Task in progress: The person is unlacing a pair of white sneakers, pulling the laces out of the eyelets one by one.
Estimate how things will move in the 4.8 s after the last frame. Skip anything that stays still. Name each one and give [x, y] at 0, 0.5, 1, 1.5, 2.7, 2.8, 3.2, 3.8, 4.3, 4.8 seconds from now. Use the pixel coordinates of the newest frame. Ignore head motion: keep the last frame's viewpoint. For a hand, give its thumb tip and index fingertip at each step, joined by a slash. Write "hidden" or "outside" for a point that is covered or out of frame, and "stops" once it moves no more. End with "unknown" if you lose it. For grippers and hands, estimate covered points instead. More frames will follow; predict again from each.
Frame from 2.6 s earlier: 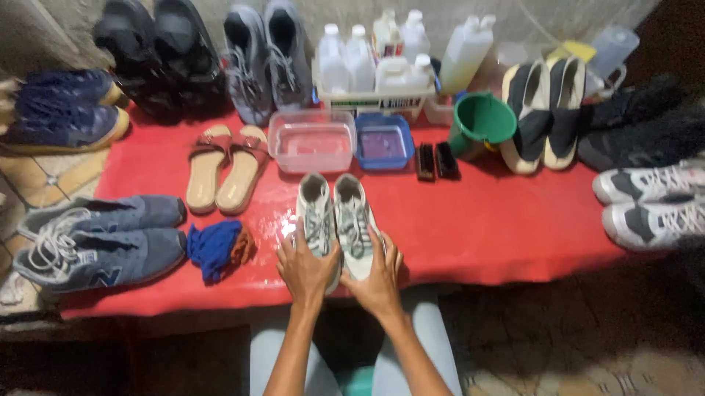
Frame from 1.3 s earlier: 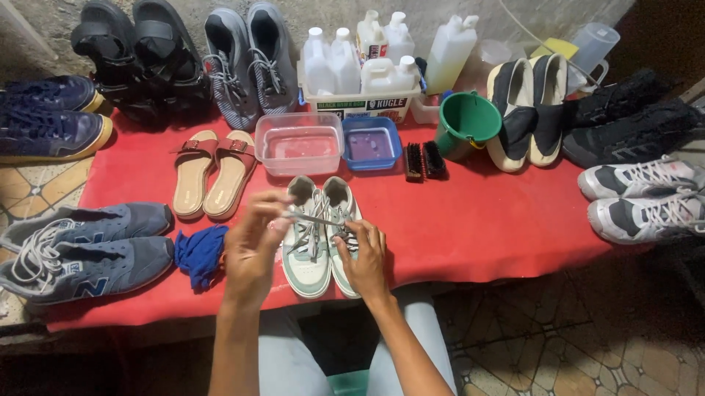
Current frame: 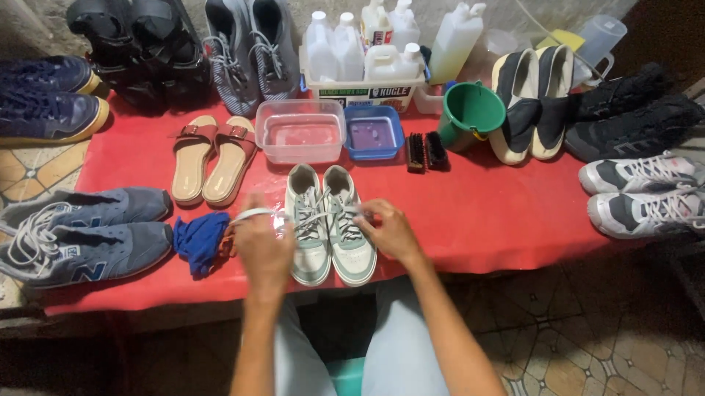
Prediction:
flat white shoelace: [340, 221] [356, 216] [352, 222] [350, 219] [354, 220] [354, 218] [334, 217] [345, 213] [346, 213] [358, 212]
left hand: [289, 217]/[271, 211] [291, 280]/[263, 306] [345, 215]/[345, 204] [333, 214]/[330, 212] [343, 208]/[344, 203] [345, 198]/[345, 196] [289, 200]/[251, 174] [350, 230]/[333, 220] [353, 233]/[332, 222] [352, 232]/[330, 228]
right hand: [356, 222]/[356, 210] [494, 195]/[497, 175] [352, 224]/[358, 210] [350, 223]/[362, 212] [351, 224]/[361, 214] [352, 224]/[361, 213] [352, 220]/[355, 212] [355, 213]/[353, 206] [357, 205]/[356, 202] [389, 201]/[390, 207]

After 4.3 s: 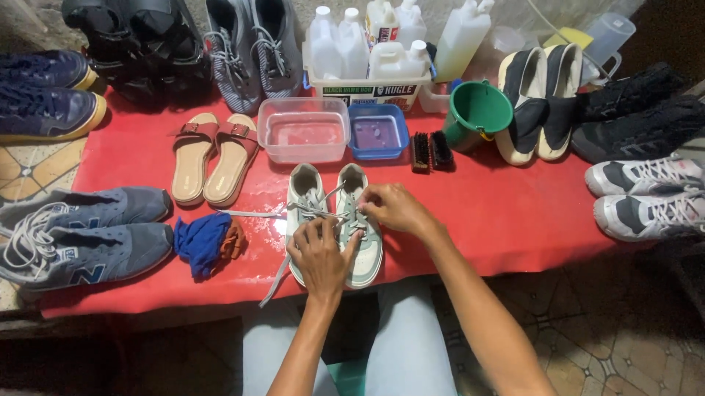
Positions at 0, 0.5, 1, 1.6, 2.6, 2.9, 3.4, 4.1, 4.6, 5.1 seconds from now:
flat white shoelace: [349, 216] [363, 215] [370, 212] [398, 218] [353, 213] [355, 212] [359, 218] [362, 213] [358, 216] [353, 219]
left hand: [356, 236]/[335, 225] [356, 235]/[334, 231] [356, 235]/[335, 232] [354, 233]/[334, 234] [351, 228]/[341, 226] [352, 227]/[352, 221] [366, 232]/[348, 239] [364, 227]/[364, 224] [357, 206]/[350, 206] [357, 225]/[354, 222]
right hand: [362, 207]/[360, 204] [395, 204]/[395, 210] [428, 187]/[429, 188] [466, 185]/[468, 183] [357, 221]/[351, 193] [363, 215]/[367, 199] [370, 216]/[371, 199] [376, 213]/[372, 197] [371, 216]/[371, 199] [369, 216]/[369, 203]

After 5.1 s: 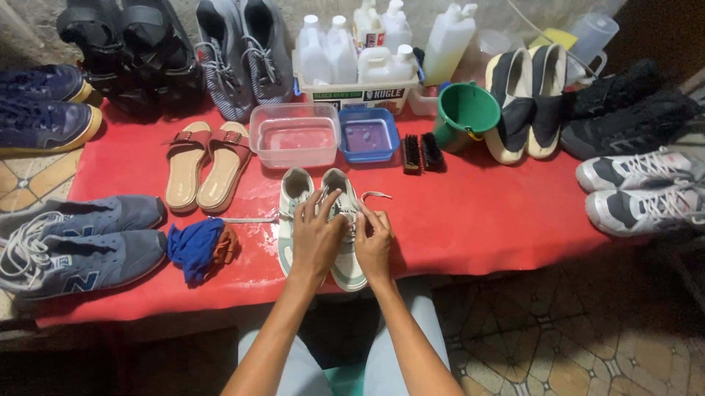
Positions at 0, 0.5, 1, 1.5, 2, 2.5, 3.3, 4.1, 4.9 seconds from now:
flat white shoelace: [343, 220] [342, 227] [303, 231] [329, 229] [333, 231] [332, 233] [358, 230] [353, 232] [348, 233]
left hand: [347, 226]/[343, 222] [333, 226]/[347, 202] [244, 228]/[233, 208] [350, 246]/[345, 241] [349, 246]/[345, 241] [349, 247]/[345, 240] [340, 238]/[338, 229] [346, 230]/[346, 226] [349, 229]/[352, 223]
right hand: [358, 216]/[358, 204] [359, 219]/[358, 204] [359, 220]/[357, 209] [365, 225]/[363, 222] [355, 226]/[352, 226] [348, 233]/[349, 223] [369, 233]/[382, 227] [363, 231]/[361, 233] [364, 231]/[360, 233]

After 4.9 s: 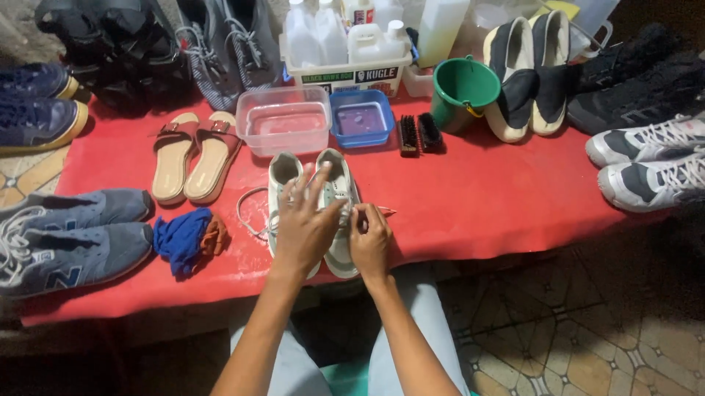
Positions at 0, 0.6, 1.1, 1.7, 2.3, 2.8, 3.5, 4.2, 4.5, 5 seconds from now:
flat white shoelace: [339, 213] [320, 220] [338, 217] [352, 208] [332, 222] [345, 215] [390, 244] [346, 219] [331, 222] [316, 218]
left hand: [340, 210]/[343, 203] [327, 228]/[306, 197] [335, 237]/[303, 200] [335, 234]/[304, 201] [337, 235]/[304, 202] [337, 233]/[302, 203] [334, 230]/[316, 216] [339, 221]/[341, 222] [327, 220]/[324, 220] [300, 214]/[297, 214]
right hand: [356, 212]/[353, 214] [344, 216]/[339, 209] [379, 204]/[376, 212] [399, 181]/[400, 180] [344, 229]/[351, 222] [373, 197]/[366, 179] [431, 166]/[431, 169] [348, 211]/[352, 201] [354, 210]/[356, 202] [356, 208]/[353, 201]

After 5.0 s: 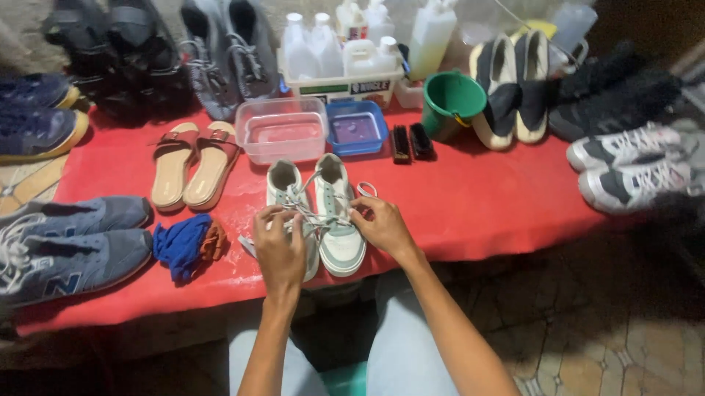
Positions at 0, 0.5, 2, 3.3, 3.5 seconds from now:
flat white shoelace: [314, 221] [304, 222] [315, 233] [325, 232] [353, 216]
left hand: [298, 218]/[295, 217] [260, 196]/[252, 199] [358, 259]/[336, 199] stops
right hand: [352, 212]/[349, 206] [351, 214]/[349, 206] [375, 202]/[373, 198] [340, 230]/[344, 224] [406, 181]/[407, 180]

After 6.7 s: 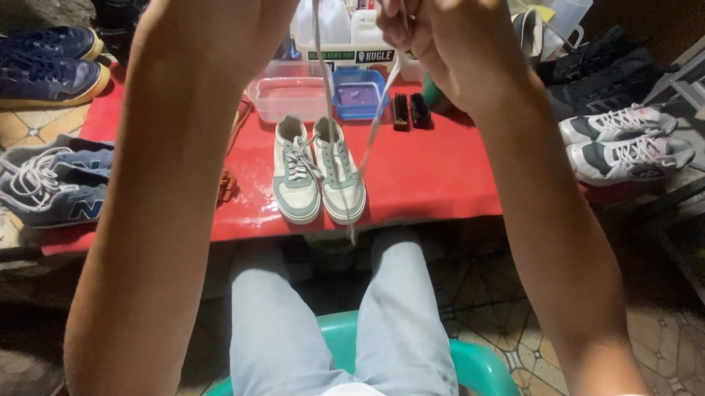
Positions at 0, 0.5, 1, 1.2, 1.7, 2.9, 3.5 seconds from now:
flat white shoelace: [338, 121] [331, 88] [348, 82] [373, 122] [347, 117] [292, 143] [317, 156]
right hand: outside/[395, 3] outside [378, 97]/[369, 118] [354, 102]/[344, 127] [348, 115]/[365, 138] [344, 138]/[344, 165] [323, 148]/[322, 176]

